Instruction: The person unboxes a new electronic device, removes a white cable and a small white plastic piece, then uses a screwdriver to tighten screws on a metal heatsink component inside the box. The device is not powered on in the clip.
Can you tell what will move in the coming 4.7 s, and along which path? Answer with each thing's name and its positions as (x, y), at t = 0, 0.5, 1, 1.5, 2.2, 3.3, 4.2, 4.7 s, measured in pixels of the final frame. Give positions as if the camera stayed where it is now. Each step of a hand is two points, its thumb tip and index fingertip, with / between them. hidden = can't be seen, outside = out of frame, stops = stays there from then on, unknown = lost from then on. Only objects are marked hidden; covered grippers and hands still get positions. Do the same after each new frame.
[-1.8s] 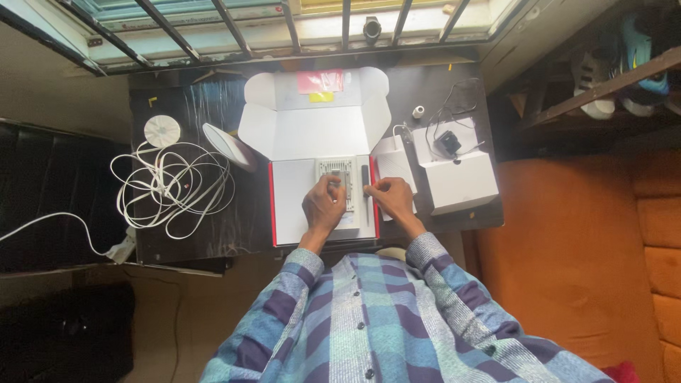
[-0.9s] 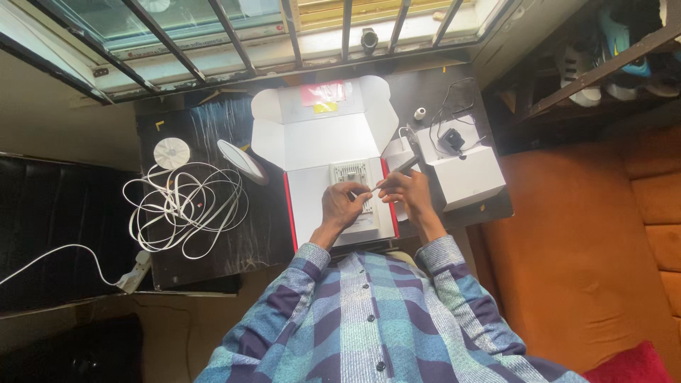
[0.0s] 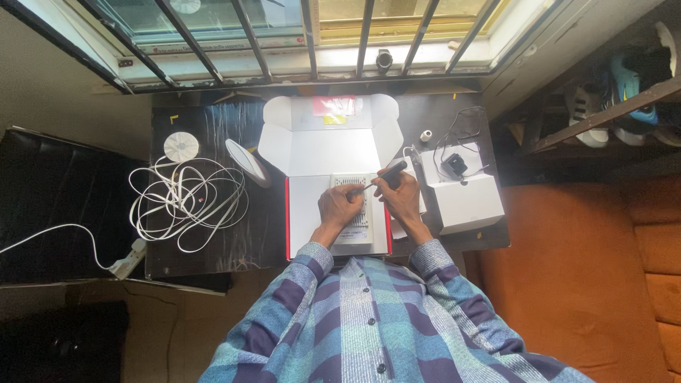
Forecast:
left hand: (358, 197)/(363, 186) (360, 196)/(363, 186) (363, 198)/(363, 184) (371, 188)/(369, 188) (369, 193)/(366, 188) (369, 202)/(357, 176) stops
right hand: (377, 179)/(378, 176) (375, 180)/(378, 176) (368, 184)/(378, 183) (369, 184)/(376, 184) (367, 185)/(383, 174) (376, 182)/(378, 149) (378, 187)/(374, 148) (381, 185)/(380, 146)

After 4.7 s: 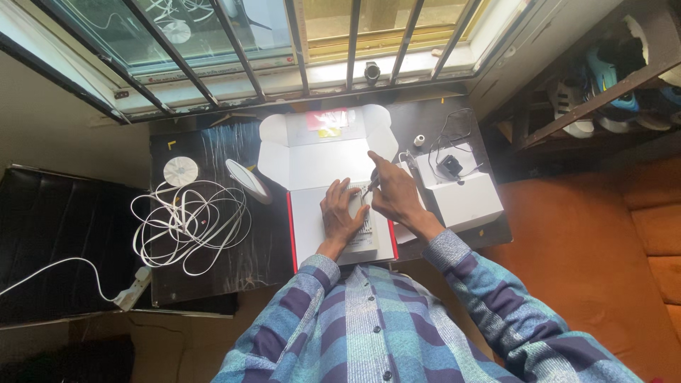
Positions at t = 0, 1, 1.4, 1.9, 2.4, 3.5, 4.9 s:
black-handled screwdriver: (373, 184) (374, 185) (376, 185) (376, 184) (376, 185) (385, 185) (376, 202)
right hand: (377, 190)/(372, 152) (378, 190)/(374, 153) (375, 189)/(376, 155) (377, 190)/(376, 158) (368, 185)/(373, 168) (384, 182)/(387, 175) (377, 199)/(382, 194)

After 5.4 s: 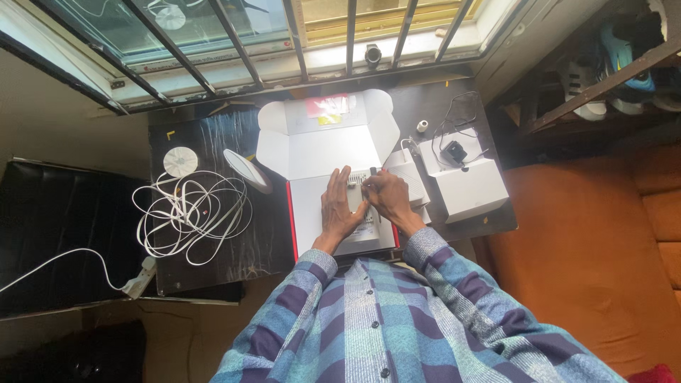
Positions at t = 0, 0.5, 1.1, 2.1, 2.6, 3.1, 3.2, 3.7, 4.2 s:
black-handled screwdriver: (376, 189) (376, 189) (376, 189) (376, 189) (370, 178) (360, 177) (357, 176) (357, 178) (346, 175)
left hand: (367, 203)/(347, 168) (363, 201)/(344, 167) (363, 203)/(349, 169) (361, 204)/(335, 166) (346, 198)/(343, 194) (336, 199)/(338, 193) (334, 194)/(335, 188) (338, 200)/(336, 188) (338, 199)/(337, 187)
right hand: (364, 188)/(365, 186) (397, 178)/(397, 178) (441, 170)/(442, 168) (373, 190)/(383, 189) (373, 179)/(371, 183) (352, 182)/(350, 182) (348, 180)/(348, 179) (349, 180)/(352, 176) (340, 177)/(345, 175)

